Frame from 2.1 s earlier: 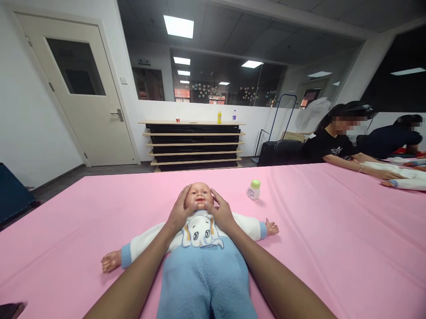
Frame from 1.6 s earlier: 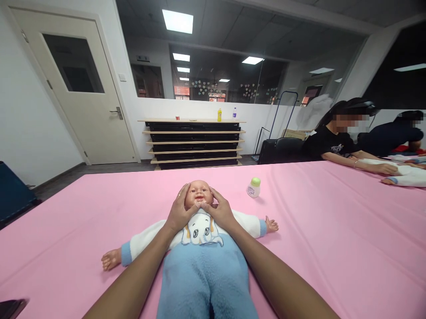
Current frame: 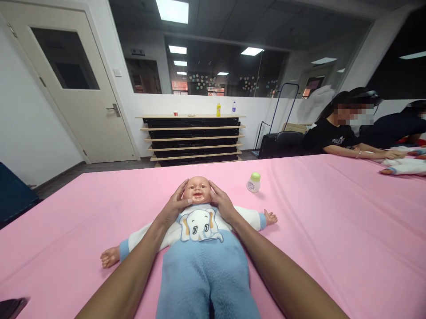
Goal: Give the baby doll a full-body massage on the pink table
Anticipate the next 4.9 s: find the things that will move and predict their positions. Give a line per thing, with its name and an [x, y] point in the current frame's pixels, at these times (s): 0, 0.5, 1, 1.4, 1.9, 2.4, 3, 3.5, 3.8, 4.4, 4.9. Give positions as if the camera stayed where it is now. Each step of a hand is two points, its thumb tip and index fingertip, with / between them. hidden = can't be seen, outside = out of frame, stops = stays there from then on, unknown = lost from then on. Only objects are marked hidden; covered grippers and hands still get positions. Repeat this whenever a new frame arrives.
left hand: [195, 201]/[189, 180] [197, 203]/[189, 179] [198, 204]/[188, 179] [197, 203]/[189, 179] [193, 201]/[189, 180] [194, 197]/[189, 180] [194, 196]/[189, 179] [178, 175]/[177, 169] [214, 156]/[222, 159] [247, 173]/[252, 176] [206, 162]/[229, 164]
right hand: [208, 194]/[209, 180] [203, 201]/[210, 180] [203, 203]/[211, 180] [203, 203]/[210, 180] [206, 201]/[210, 180] [207, 194]/[210, 180] [204, 198]/[210, 180] [218, 193]/[215, 184] [250, 189]/[247, 177] [258, 189]/[251, 172] [206, 225]/[213, 185]

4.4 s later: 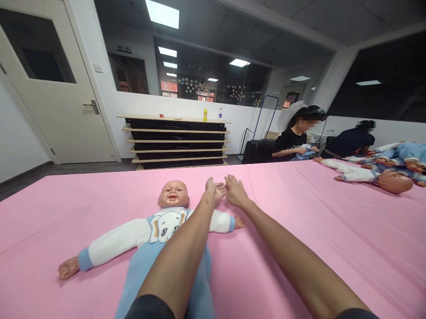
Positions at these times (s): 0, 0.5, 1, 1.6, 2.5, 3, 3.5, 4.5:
baby doll in blue and white outfit: [166, 243] [166, 243] [166, 243] [175, 254] [176, 249] [172, 253] stops
left hand: [222, 177]/[227, 180] [175, 167]/[200, 169] [108, 207]/[150, 190] [173, 238]/[178, 219] [169, 233]/[173, 216] [163, 237]/[167, 222] [165, 237]/[173, 220] [165, 245]/[174, 232]
right hand: [231, 192]/[225, 176] [166, 224]/[179, 189] [142, 274]/[154, 226] [165, 243]/[165, 217] [169, 245]/[167, 220] [167, 240]/[182, 213] [171, 242]/[166, 223] [174, 236]/[181, 213]

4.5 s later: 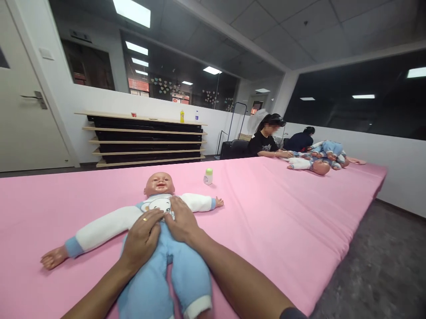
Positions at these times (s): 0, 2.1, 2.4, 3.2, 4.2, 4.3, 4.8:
left hand: [158, 223]/[165, 213] [154, 219]/[154, 204] [161, 224]/[168, 213] [149, 217]/[148, 202] [151, 215]/[153, 204] [148, 219]/[151, 204] [161, 218]/[166, 202]
right hand: [166, 215]/[170, 197] [161, 219]/[156, 209] [165, 213]/[164, 201] [162, 222]/[153, 214] [171, 216]/[164, 209] [167, 222]/[159, 217] [166, 217]/[159, 203]

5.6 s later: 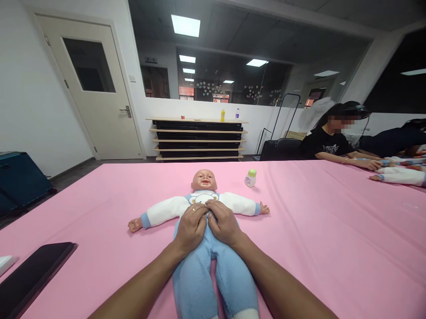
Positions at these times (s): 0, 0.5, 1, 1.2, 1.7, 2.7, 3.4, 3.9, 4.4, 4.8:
left hand: [204, 215]/[212, 211] [196, 208]/[198, 197] [202, 215]/[213, 210] [205, 211]/[209, 199] [203, 216]/[207, 218] [210, 225]/[220, 213] [204, 212]/[206, 200] [202, 211]/[206, 200] [197, 212]/[198, 199] [203, 212]/[207, 201]
right hand: [210, 215]/[204, 207] [213, 210]/[212, 195] [213, 215]/[203, 206] [209, 213]/[203, 198] [214, 211]/[210, 212] [231, 201]/[230, 194] unknown

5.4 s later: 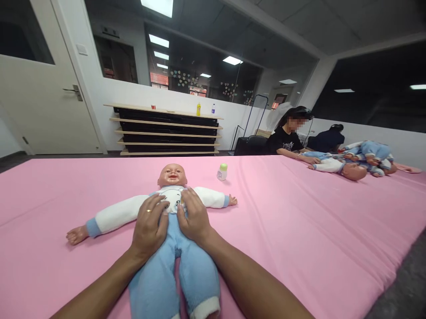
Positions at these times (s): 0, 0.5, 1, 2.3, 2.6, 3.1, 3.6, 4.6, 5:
left hand: [166, 212]/[170, 202] [169, 207]/[173, 195] [171, 215]/[179, 207] [162, 209]/[164, 198] [171, 214]/[179, 206] [163, 208]/[160, 195] [171, 208]/[176, 196] [168, 207]/[169, 195] [171, 216]/[179, 209]
right hand: [180, 208]/[179, 194] [175, 208]/[175, 194] [177, 215]/[169, 206] [183, 204]/[187, 191] [178, 211]/[170, 207] [184, 203]/[188, 191] [177, 207]/[174, 194] [177, 207]/[181, 192] [177, 213]/[170, 210]

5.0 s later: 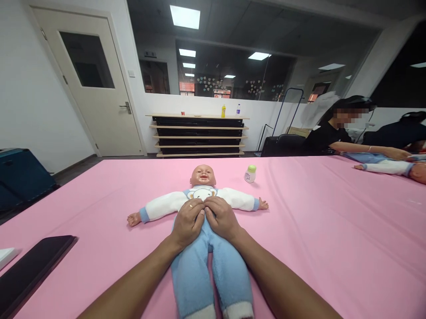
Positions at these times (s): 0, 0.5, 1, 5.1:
left hand: [203, 212]/[209, 207] [203, 205]/[204, 193] [177, 208]/[174, 201] [184, 201]/[183, 188]
right hand: [208, 210]/[202, 207] [208, 204]/[208, 191] [231, 204]/[233, 195] [217, 208]/[221, 192]

